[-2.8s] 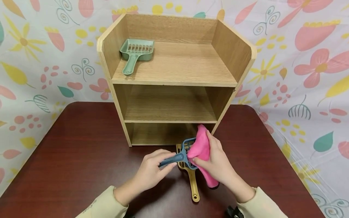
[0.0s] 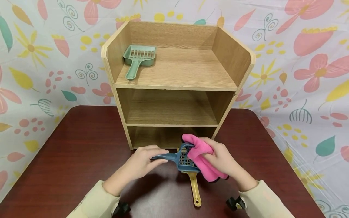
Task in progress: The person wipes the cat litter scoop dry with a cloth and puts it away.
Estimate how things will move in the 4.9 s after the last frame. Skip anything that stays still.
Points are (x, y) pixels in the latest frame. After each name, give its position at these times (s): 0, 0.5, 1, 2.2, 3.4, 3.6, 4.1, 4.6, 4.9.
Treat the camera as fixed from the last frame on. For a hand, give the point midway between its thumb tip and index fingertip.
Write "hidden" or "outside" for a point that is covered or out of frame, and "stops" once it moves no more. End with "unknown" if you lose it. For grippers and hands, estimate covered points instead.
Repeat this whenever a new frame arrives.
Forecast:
blue litter scoop: (182, 158) (181, 152) (182, 148) (184, 149) (182, 150) (180, 149) (184, 149) (183, 148) (177, 149)
left hand: (173, 158) (172, 155) (174, 156) (180, 161) (176, 161) (173, 159) (179, 161) (178, 160) (171, 157)
right hand: (203, 147) (208, 142) (212, 142) (213, 145) (213, 147) (214, 145) (207, 149) (212, 145) (207, 140)

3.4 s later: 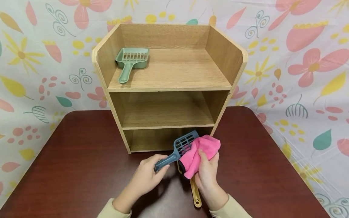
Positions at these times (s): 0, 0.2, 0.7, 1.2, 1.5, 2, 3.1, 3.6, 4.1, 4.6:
blue litter scoop: (179, 151) (177, 151) (182, 150) (180, 149) (175, 150) (173, 155) (172, 153) (175, 157) (178, 159) (179, 160)
pink cloth: (198, 154) (199, 154) (194, 159) (196, 156) (196, 155) (196, 166) (193, 153) (194, 150) (205, 150) (193, 153)
left hand: (174, 162) (171, 160) (177, 162) (176, 162) (168, 159) (164, 161) (167, 159) (173, 160) (172, 161) (176, 163)
right hand: (211, 146) (211, 145) (204, 149) (209, 145) (204, 140) (197, 143) (198, 147) (189, 156) (200, 155) (194, 156)

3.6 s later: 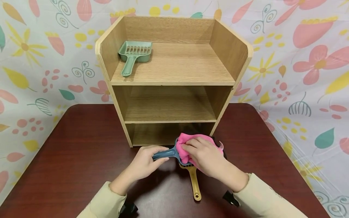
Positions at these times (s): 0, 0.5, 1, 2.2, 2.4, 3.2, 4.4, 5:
blue litter scoop: (177, 152) (179, 154) (180, 155) (181, 154) (181, 156) (182, 167) (188, 168) (184, 156)
pink cloth: (195, 146) (206, 146) (194, 148) (202, 146) (204, 143) (202, 164) (210, 166) (211, 158)
left hand: (174, 155) (173, 156) (177, 157) (176, 157) (174, 158) (181, 164) (183, 162) (176, 154)
right hand: (190, 151) (201, 151) (195, 152) (203, 151) (208, 147) (192, 159) (198, 156) (204, 145)

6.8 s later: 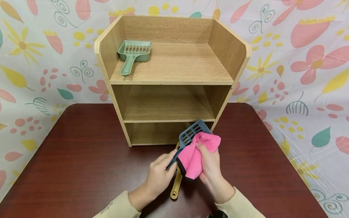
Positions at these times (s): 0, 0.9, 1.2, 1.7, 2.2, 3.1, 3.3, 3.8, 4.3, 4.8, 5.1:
blue litter scoop: (187, 140) (187, 142) (188, 140) (185, 146) (188, 156) (184, 154) (181, 153) (179, 152) (183, 153) stops
pink cloth: (197, 153) (204, 149) (198, 153) (207, 152) (209, 153) (213, 155) (217, 154) (192, 154) (202, 147) (200, 148) (207, 146)
left hand: (182, 155) (184, 155) (184, 155) (179, 157) (179, 161) (172, 159) (170, 158) (175, 157) (175, 158) stops
right hand: (204, 139) (211, 136) (205, 141) (214, 138) unknown

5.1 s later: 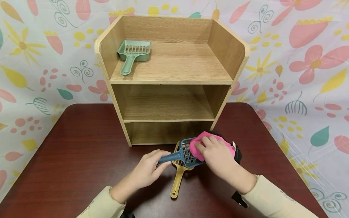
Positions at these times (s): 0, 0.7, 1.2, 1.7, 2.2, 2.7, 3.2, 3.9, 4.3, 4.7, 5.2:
blue litter scoop: (185, 154) (185, 153) (178, 149) (179, 133) (173, 95) (162, 69) (163, 67) (165, 57) stops
pink cloth: (206, 145) (203, 148) (215, 149) (222, 159) (221, 161) stops
left hand: (176, 159) (178, 158) (168, 154) (160, 141) (151, 107) (156, 81) (164, 92) (173, 76) (173, 76) (166, 95) (167, 123)
right hand: (206, 146) (205, 150) (219, 146) (225, 150) (224, 151) stops

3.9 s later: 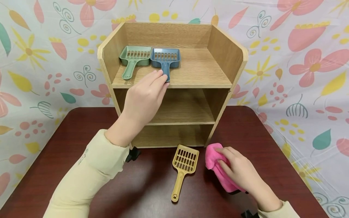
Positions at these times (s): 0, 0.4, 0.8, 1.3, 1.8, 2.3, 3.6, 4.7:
pink cloth: (219, 167) (219, 167) (219, 166) (219, 165) (219, 165) (219, 164) (192, 155) (205, 151)
left hand: (173, 80) (173, 79) (166, 98) (167, 126) (173, 148) (180, 170) (181, 171) (175, 175)
right hand: (224, 156) (224, 157) (224, 156) (224, 155) (225, 155) (225, 155) (197, 155) (217, 142)

